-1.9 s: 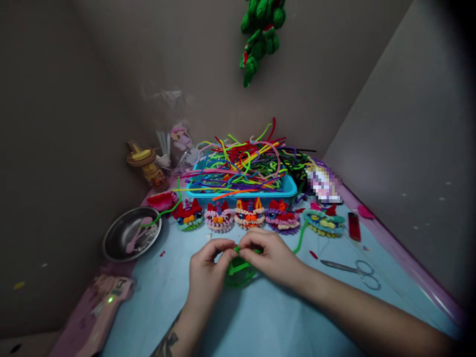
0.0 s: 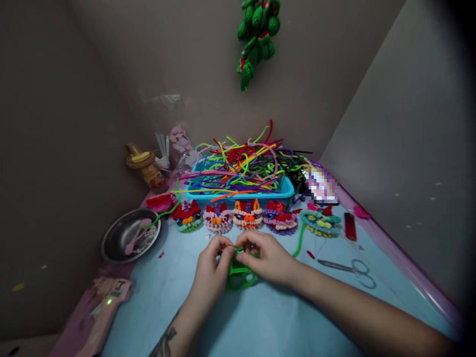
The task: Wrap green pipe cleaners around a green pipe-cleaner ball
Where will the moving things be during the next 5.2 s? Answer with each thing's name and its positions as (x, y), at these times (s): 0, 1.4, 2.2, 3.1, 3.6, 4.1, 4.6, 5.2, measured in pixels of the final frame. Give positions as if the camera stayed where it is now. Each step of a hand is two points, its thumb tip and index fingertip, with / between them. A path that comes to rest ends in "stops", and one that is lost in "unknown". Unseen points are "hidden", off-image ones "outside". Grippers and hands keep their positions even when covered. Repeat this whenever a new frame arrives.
green pipe-cleaner ball: (241, 274) (243, 273) (244, 271) (252, 274) (249, 269) (253, 297) (253, 272) (258, 281)
left hand: (233, 246)/(234, 252) (235, 249)/(237, 256) (235, 254)/(239, 249) (246, 258)/(241, 268) (237, 256)/(240, 254) (246, 264)/(240, 275) (240, 258)/(241, 256) (247, 258)/(245, 266)
right hand: (241, 255)/(237, 253) (242, 253)/(239, 257) (245, 251)/(241, 254) (248, 248)/(244, 260) (246, 246)/(246, 255) (252, 261)/(249, 275) (249, 249)/(248, 259) (249, 251)/(249, 262)

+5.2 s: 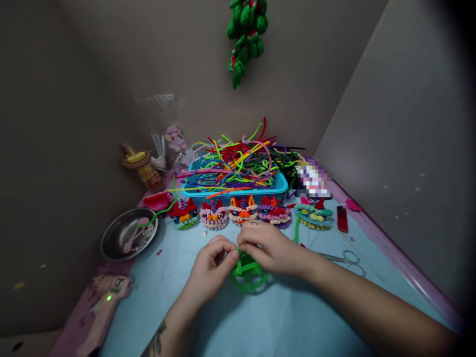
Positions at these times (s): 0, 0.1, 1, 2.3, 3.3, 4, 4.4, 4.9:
green pipe-cleaner ball: (251, 273) (250, 273) (247, 268) (242, 268) (231, 257) (238, 279) (237, 269) (232, 256)
long green pipe cleaner: (296, 238) (296, 238) (299, 244) (295, 234) (285, 230) (299, 295) (304, 298) (299, 304)
left hand: (240, 251)/(239, 259) (242, 252)/(238, 262) (231, 252)/(234, 248) (235, 251)/(237, 258) (228, 247)/(230, 254) (232, 252)/(233, 261) (232, 250)/(232, 256) (232, 253)/(237, 255)
right hand: (242, 244)/(242, 255) (242, 245)/(243, 256) (242, 243)/(242, 252) (244, 251)/(240, 255) (241, 247)/(239, 253) (244, 251)/(236, 258) (241, 249)/(236, 253) (239, 259)/(244, 263)

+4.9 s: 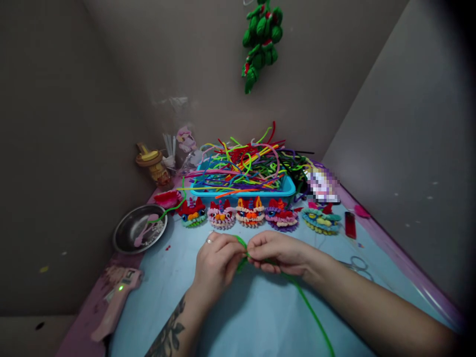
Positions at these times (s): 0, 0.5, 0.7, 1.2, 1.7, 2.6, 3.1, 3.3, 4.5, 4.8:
green pipe-cleaner ball: (241, 254) (241, 262) (239, 251) (237, 243) (242, 262) (245, 262) (240, 230) stops
long green pipe cleaner: (307, 302) (297, 248) (318, 296) (285, 303) (293, 235) (326, 260) (344, 262) (338, 256) (343, 271) (344, 271)
left hand: (241, 251)/(246, 253) (238, 249)/(239, 257) (236, 249)/(240, 254) (238, 251)/(245, 254) (237, 249)/(240, 256) (240, 252)/(245, 257) (218, 230)/(217, 226) (228, 230)/(224, 220) (236, 234)/(220, 215) (238, 235)/(230, 221)
right hand: (248, 257)/(253, 262) (248, 254)/(244, 259) (244, 252)/(248, 263) (245, 259)/(252, 261) (248, 254)/(247, 262) (252, 254)/(251, 262) (256, 235)/(255, 241) (255, 240)/(252, 243) (249, 241)/(253, 244) (249, 242)/(252, 244)

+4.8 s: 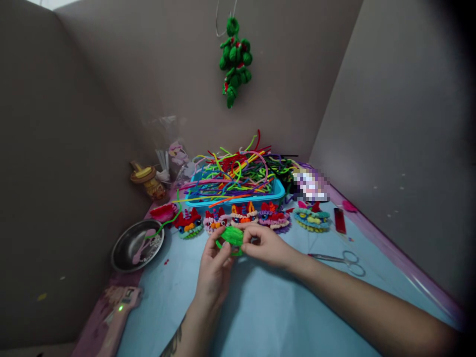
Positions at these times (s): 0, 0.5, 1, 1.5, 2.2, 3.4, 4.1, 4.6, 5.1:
green pipe-cleaner ball: (231, 240) (230, 241) (230, 236) (227, 186) (209, 178) (210, 179) (227, 183) (232, 185) (233, 184)
long green pipe cleaner: (330, 267) (333, 266) (332, 246) (330, 220) (251, 187) (263, 163) (266, 161) (269, 159) (269, 157)
left hand: (230, 242)/(223, 229) (234, 242)/(221, 233) (228, 239)/(215, 223) (228, 185)/(210, 171) (208, 178)/(199, 171) (207, 178)/(199, 171) (220, 183)/(215, 174) stops
right hand: (242, 248)/(246, 250) (242, 250)/(245, 251) (243, 245)/(245, 248) (246, 194)/(246, 199) (248, 192)/(242, 186) (254, 170)/(256, 174) stops

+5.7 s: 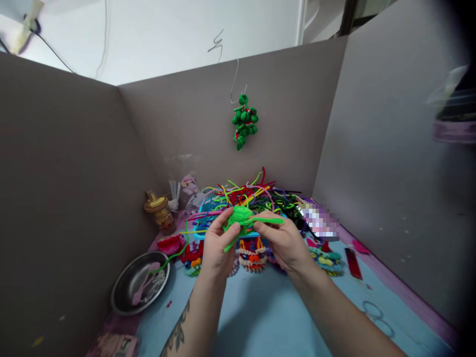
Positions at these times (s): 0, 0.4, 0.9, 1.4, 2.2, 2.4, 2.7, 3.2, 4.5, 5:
green pipe-cleaner ball: (239, 219) (236, 216) (226, 217) (231, 217) (241, 218) (240, 218) (241, 218) (238, 220) (231, 218) (238, 220)
long green pipe cleaner: (272, 221) (269, 219) (236, 255) (223, 295) (286, 265) (286, 263) (286, 267) (282, 240) (269, 233) (270, 243)
left hand: (240, 224)/(231, 211) (238, 223)/(227, 210) (233, 220)/(220, 210) (232, 219)/(220, 208) (244, 227)/(234, 212) (243, 225)/(234, 213) (244, 226)/(233, 214) (240, 224)/(228, 213) (233, 222)/(221, 213) (241, 226)/(229, 217)
right hand: (253, 222)/(252, 219) (259, 217)/(257, 223) (240, 249)/(229, 245) (241, 295)/(227, 311) (256, 223)/(254, 227) (252, 223)/(253, 226) (252, 223)/(254, 224) (252, 223)/(251, 225) (249, 227)/(245, 226) (248, 224)/(249, 232)

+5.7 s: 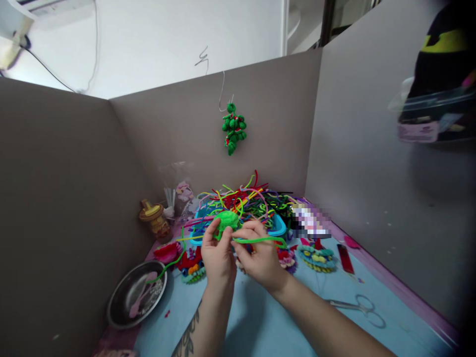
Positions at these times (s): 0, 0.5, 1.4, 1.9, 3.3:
green pipe-cleaner ball: (227, 224) (231, 226) (236, 229) (226, 226) (231, 226)
long green pipe cleaner: (260, 240) (267, 227) (269, 229) (261, 228) (264, 221)
left hand: (231, 227)/(218, 220) (235, 228)/(223, 220) (240, 229)/(229, 220) (233, 230)/(221, 224) (226, 226)/(219, 216)
right hand: (236, 241)/(232, 239) (243, 228)/(242, 225) (247, 230)/(238, 231) (239, 231)/(240, 231) (245, 222)/(244, 225)

